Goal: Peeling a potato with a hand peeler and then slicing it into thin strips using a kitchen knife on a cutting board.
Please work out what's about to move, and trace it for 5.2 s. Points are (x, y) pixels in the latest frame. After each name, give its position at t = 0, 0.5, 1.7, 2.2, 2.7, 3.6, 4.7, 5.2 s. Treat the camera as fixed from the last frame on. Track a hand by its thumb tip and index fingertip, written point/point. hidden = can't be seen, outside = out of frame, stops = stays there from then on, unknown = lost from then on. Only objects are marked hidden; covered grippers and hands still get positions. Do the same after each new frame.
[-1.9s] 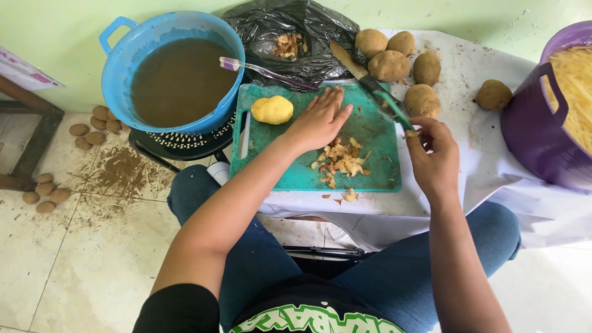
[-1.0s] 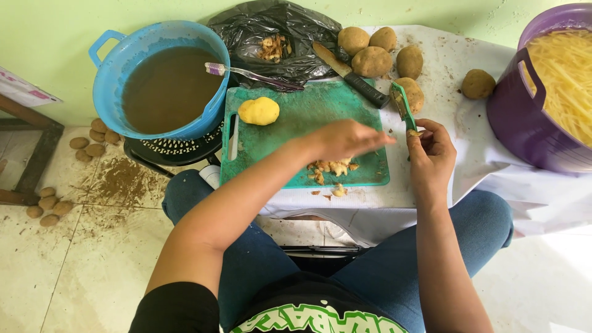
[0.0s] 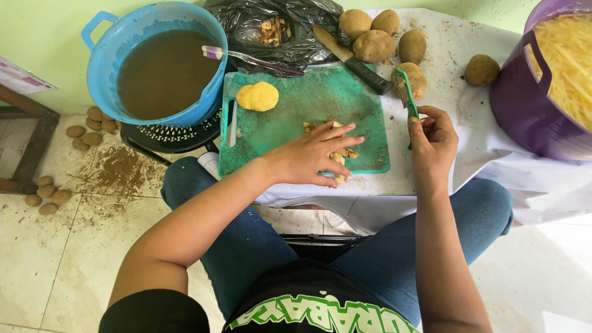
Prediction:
handful of potato peels: (335, 151) (337, 151) (328, 147) (327, 150) (330, 140) (334, 144) outside (279, 29)
left hand: (336, 186)/(349, 174) (342, 156)/(340, 153) (330, 140)/(320, 134) (356, 132)/(357, 127) (331, 177)/(337, 158) (337, 179)/(339, 120) outside (297, 10)/(287, 1)

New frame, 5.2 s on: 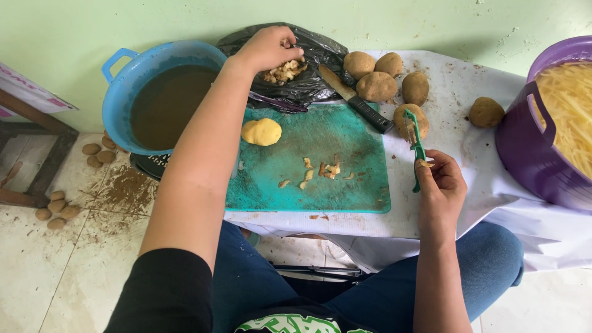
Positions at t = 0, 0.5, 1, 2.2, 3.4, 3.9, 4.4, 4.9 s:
green hand peeler: (418, 146) (420, 148) (399, 153) (366, 168) (357, 167) (349, 167) (346, 171) (397, 169)
left hand: (303, 52)/(295, 42) (271, 58)/(291, 25) (326, 72)/(329, 60) (291, 165)/(306, 147) (349, 165)/(347, 165) (332, 152)/(325, 148) (329, 152)/(323, 155) (311, 178)/(319, 176)
right hand: (422, 163)/(424, 155) (423, 162)/(426, 155) (405, 166)/(405, 157) (381, 179)/(383, 171) (364, 167)/(377, 157) (362, 170)/(378, 164) (353, 177)/(364, 173) (408, 174)/(417, 171)

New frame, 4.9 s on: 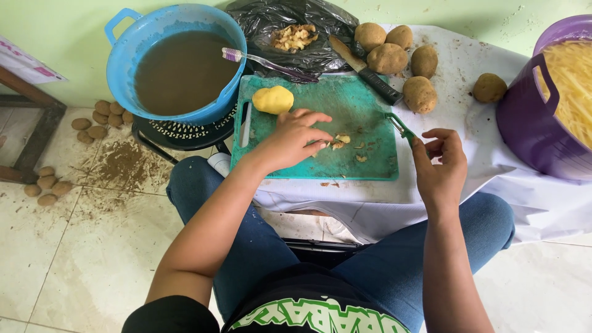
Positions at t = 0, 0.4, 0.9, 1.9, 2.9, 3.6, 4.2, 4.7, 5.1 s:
black-handled kitchen knife: (364, 69) (364, 69) (360, 67) (393, 156) (390, 175) (359, 170) (320, 173) (319, 172) (346, 92)
small potato peel scraps: (339, 142) (339, 142) (339, 142) (339, 142) (339, 142) (332, 142) (307, 141) (306, 143) (332, 56)
left hand: (322, 146)/(329, 144) (306, 137)/(316, 119) (276, 120)/(297, 113) (262, 125)/(291, 105) (258, 128)/(291, 107) (266, 126)/(296, 108) (265, 127)/(291, 103) (231, 132)/(272, 86) (223, 115)/(262, 75)
right hand: (416, 142)/(425, 138) (433, 146)/(437, 145) (366, 89)/(374, 76) (405, 171)/(404, 162) (396, 193)/(397, 181) (367, 188)/(368, 176) (330, 191)/(329, 178) (332, 187)/(329, 178) (355, 116)/(360, 96)

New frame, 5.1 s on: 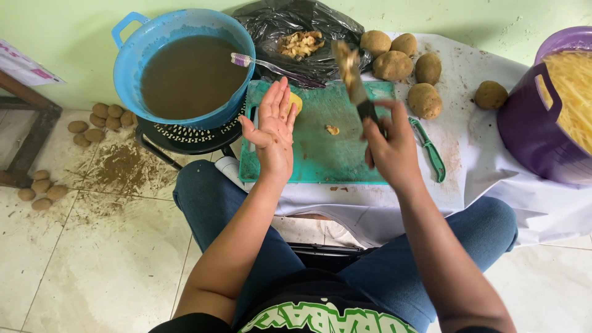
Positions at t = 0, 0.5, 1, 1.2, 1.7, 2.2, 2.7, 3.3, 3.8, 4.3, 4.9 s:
black-handled kitchen knife: (360, 98) (328, 71) (356, 106) (375, 121) (361, 169) (355, 165) (339, 68) (404, 139) (404, 146) (426, 139) (463, 192)
small potato peel scraps: (346, 63) (304, 42) hidden hidden hidden hidden hidden hidden hidden hidden hidden
left hand: (238, 119)/(276, 81) (233, 118)/(273, 82) (239, 121)/(282, 86) (242, 118)/(285, 83) (281, 113)/(313, 106) (267, 102)/(313, 90) (213, 94)/(268, 67) (363, 25)/(404, 27) outside (560, 136)/outside outside
right hand: (368, 121)/(373, 102) (341, 96)/(332, 74) (371, 132)/(362, 110) (389, 151)/(383, 126) (374, 195)/(372, 175) (372, 186)/(366, 168) (348, 96)/(343, 72) (417, 170)/(412, 143) (445, 205)/(430, 185) (463, 205)/(453, 180) (470, 206)/(456, 180)

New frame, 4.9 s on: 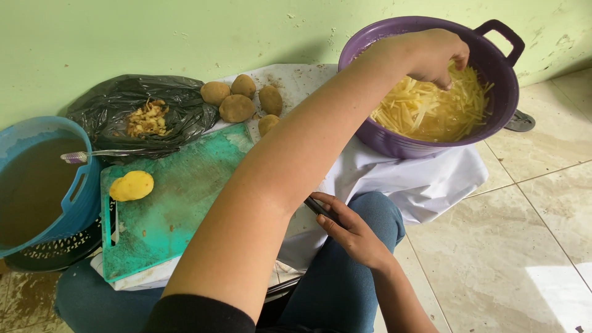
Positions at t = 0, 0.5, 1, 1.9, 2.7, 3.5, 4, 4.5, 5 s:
black-handled kitchen knife: (314, 205) (316, 204) (302, 185) (246, 195) (256, 187) (251, 193) (251, 193) (253, 193) (257, 195)
peeled yellow potato: (131, 186) (131, 186) (122, 182) (105, 175) (14, 182) (5, 175) (56, 191) outside (0, 174)
left hand: (446, 89)/(461, 70) (402, 114)/(396, 109) (351, 65)/(353, 44) (118, 195)/(117, 153) (1, 168)/(33, 164) (27, 161)/(14, 154) (55, 213)/(47, 178) (9, 178)/outside outside/(8, 146)
right hand: (321, 218)/(309, 196) (322, 217)/(311, 194) (322, 212)/(315, 187) (269, 219)/(262, 195) (277, 211)/(270, 189) (272, 218)/(266, 193) (274, 218)/(268, 196) (275, 219)/(270, 195) (279, 220)/(273, 197)

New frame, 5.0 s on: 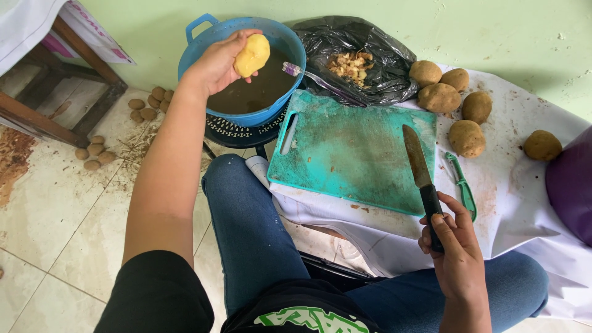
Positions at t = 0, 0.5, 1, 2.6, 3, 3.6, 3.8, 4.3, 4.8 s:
black-handled kitchen knife: (426, 185) (428, 176) (416, 178) (385, 156) (385, 157) (377, 160) (377, 161) (376, 165) (374, 171)
peeled yellow potato: (252, 55) (306, 67) (372, 147) (366, 150) stops
left hand: (245, 34)/(263, 35) (309, 84)/(305, 61) (375, 164)/(378, 135) (373, 141)/(361, 112) unknown
right hand: (438, 219)/(438, 195) (430, 205)/(434, 186) (421, 214)/(429, 190) (388, 179)/(389, 155) (387, 184)/(389, 158) (379, 186)/(381, 162) (378, 184)/(378, 161) (378, 185)/(379, 163) (372, 189)/(373, 168)

